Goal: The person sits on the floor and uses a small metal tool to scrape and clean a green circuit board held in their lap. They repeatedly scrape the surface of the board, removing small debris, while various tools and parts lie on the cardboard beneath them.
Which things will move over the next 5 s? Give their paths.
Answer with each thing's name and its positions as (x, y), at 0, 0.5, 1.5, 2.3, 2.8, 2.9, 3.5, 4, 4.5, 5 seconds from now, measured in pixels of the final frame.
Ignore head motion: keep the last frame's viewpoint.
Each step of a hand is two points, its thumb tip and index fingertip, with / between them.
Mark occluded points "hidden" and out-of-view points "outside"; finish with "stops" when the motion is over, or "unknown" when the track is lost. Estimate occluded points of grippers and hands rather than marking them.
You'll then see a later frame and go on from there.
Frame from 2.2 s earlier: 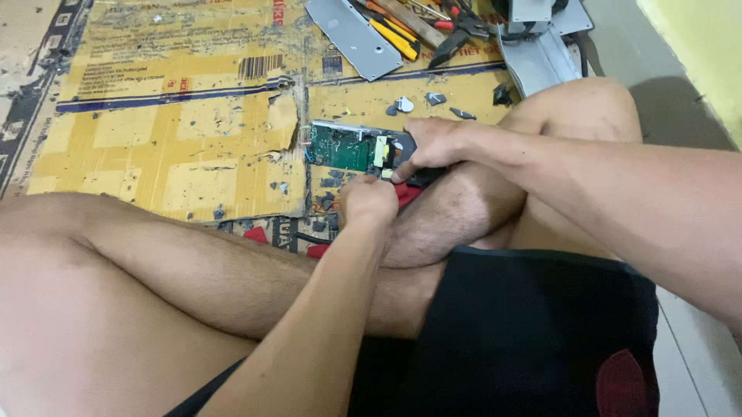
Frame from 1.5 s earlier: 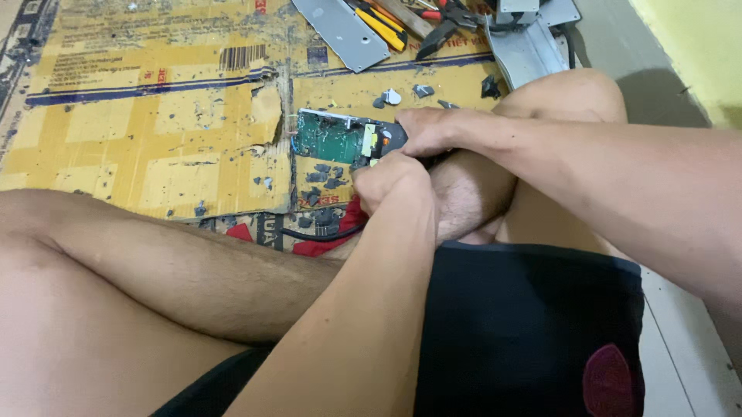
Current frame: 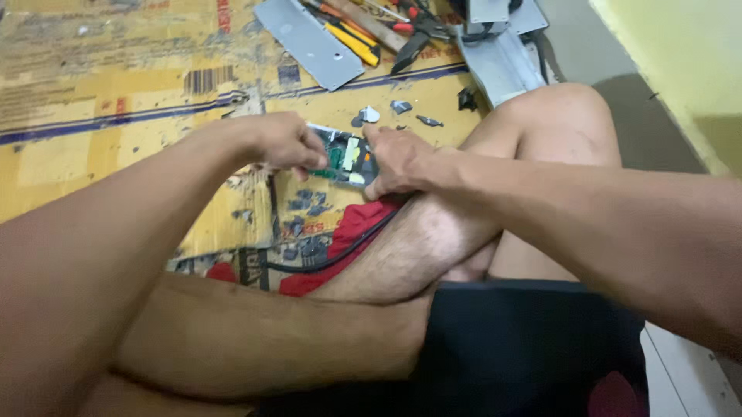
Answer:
green circuit board assembly: (343, 156) (330, 173) (319, 167) (335, 171) (330, 175) (331, 174) (329, 173) (328, 170) (342, 175) (343, 173)
small screwdriver: (320, 159) (317, 194) hidden (314, 193) (314, 203) (279, 190) (285, 187) (300, 195) (300, 191) (321, 167)
left hand: (315, 162)/(326, 167) (311, 191)/(318, 198) (358, 200)/(356, 207) (315, 194)/(318, 187) (313, 204)/(324, 203) (270, 198)/(278, 194) (293, 201)/(297, 192) (303, 202)/(306, 196) (294, 194)/(301, 188) (315, 168)/(324, 164)
right hand: (370, 199)/(372, 148) (375, 201)/(354, 151) (368, 199)/(365, 148) (374, 206)/(365, 151) (375, 209)/(363, 156) (376, 208)/(364, 156) (370, 212)/(357, 159) (356, 200)/(352, 153) (371, 193)/(359, 144) (356, 199)/(347, 145)

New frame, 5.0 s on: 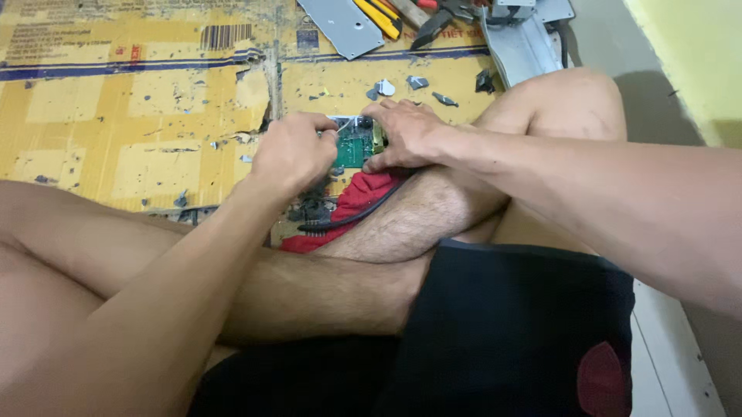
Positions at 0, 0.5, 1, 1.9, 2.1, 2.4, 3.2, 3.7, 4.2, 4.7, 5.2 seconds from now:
green circuit board assembly: (357, 142) (361, 142) (356, 162) (358, 164) (357, 163) (354, 163) (360, 161) (359, 161) (362, 153) (365, 153) (353, 153)
small screwdriver: (336, 132) (333, 146) (330, 160) hidden hidden hidden hidden hidden (350, 130) (344, 131) (339, 131)
left hand: (330, 132)/(339, 130) (338, 140)/(346, 142) (323, 168)/(331, 176) (319, 148)/(325, 158) (316, 149)/(318, 159) (317, 139)/(314, 146) (332, 162)/(335, 173) (328, 154)/(337, 168) (340, 139)/(345, 143) (337, 134)/(335, 135) (332, 130)/(334, 144)
right hand: (368, 169)/(363, 115) (370, 171)/(366, 118) (380, 185)/(366, 135) (377, 187)/(363, 134) (378, 187)/(363, 134) (378, 187)/(366, 136) (376, 187)/(365, 135) (378, 185)/(369, 135) (373, 181)/(362, 123) (374, 180)/(367, 126) (373, 179)/(371, 131)

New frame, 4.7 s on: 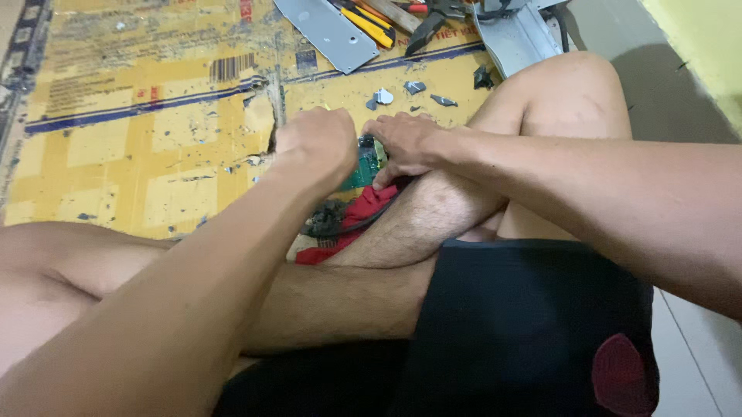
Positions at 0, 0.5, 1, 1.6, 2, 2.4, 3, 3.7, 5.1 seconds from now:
green circuit board assembly: (366, 162) (354, 163) (354, 163) (352, 162) (356, 162) (361, 159) (358, 160) (351, 157) (354, 165)
small screwdriver: (342, 144) (336, 145) (332, 145) (327, 145) (335, 151) (336, 153) (339, 155) (325, 161) (331, 162)
left hand: (335, 148)/(334, 149) (330, 144)/(333, 158) (329, 141)/(319, 152) (324, 146)/(328, 150) (324, 150)/(330, 157) (336, 150)/(334, 157) (337, 168)/(345, 159) (322, 179)/(329, 165) (324, 186)/(332, 171)
right hand: (377, 187)/(366, 136) (375, 186)/(370, 140) (375, 185)/(366, 137) (373, 188)/(363, 134) (375, 186)/(367, 136) (373, 187)/(366, 135) (373, 186)/(364, 137) (370, 182)/(350, 127) (380, 188)/(362, 136)

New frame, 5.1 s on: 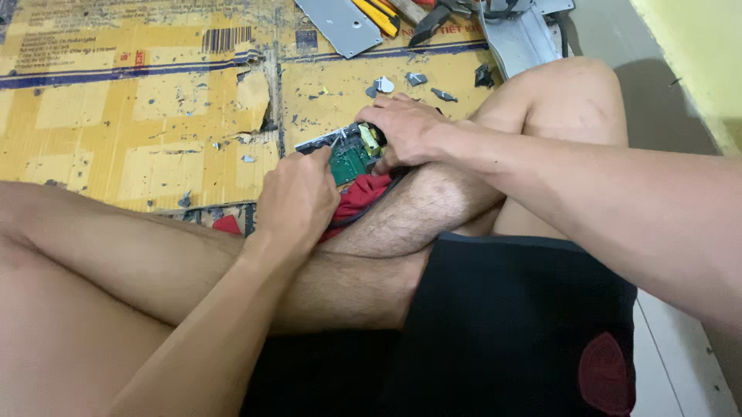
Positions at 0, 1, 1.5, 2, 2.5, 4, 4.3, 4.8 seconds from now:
green circuit board assembly: (351, 152) (346, 151) (346, 147) (345, 148) (349, 154) (343, 155) stops
small screwdriver: (330, 146) (302, 130) (293, 109) (291, 114) (315, 128) hidden hidden (294, 151)
left hand: (321, 169)/(330, 155) (302, 123)/(301, 133) (321, 103)/(289, 122) (305, 101)/(290, 119) (322, 131)/(302, 133) (305, 173)/(305, 177) (303, 167)/(300, 174) (287, 161)/(291, 163)
right hand: (376, 178)/(361, 123) (371, 172)/(361, 122) (361, 174)/(363, 122) (362, 173)/(363, 122) (349, 188)/(361, 125) (339, 135)/(357, 128) (329, 129)/(356, 124) (328, 135)/(359, 127)

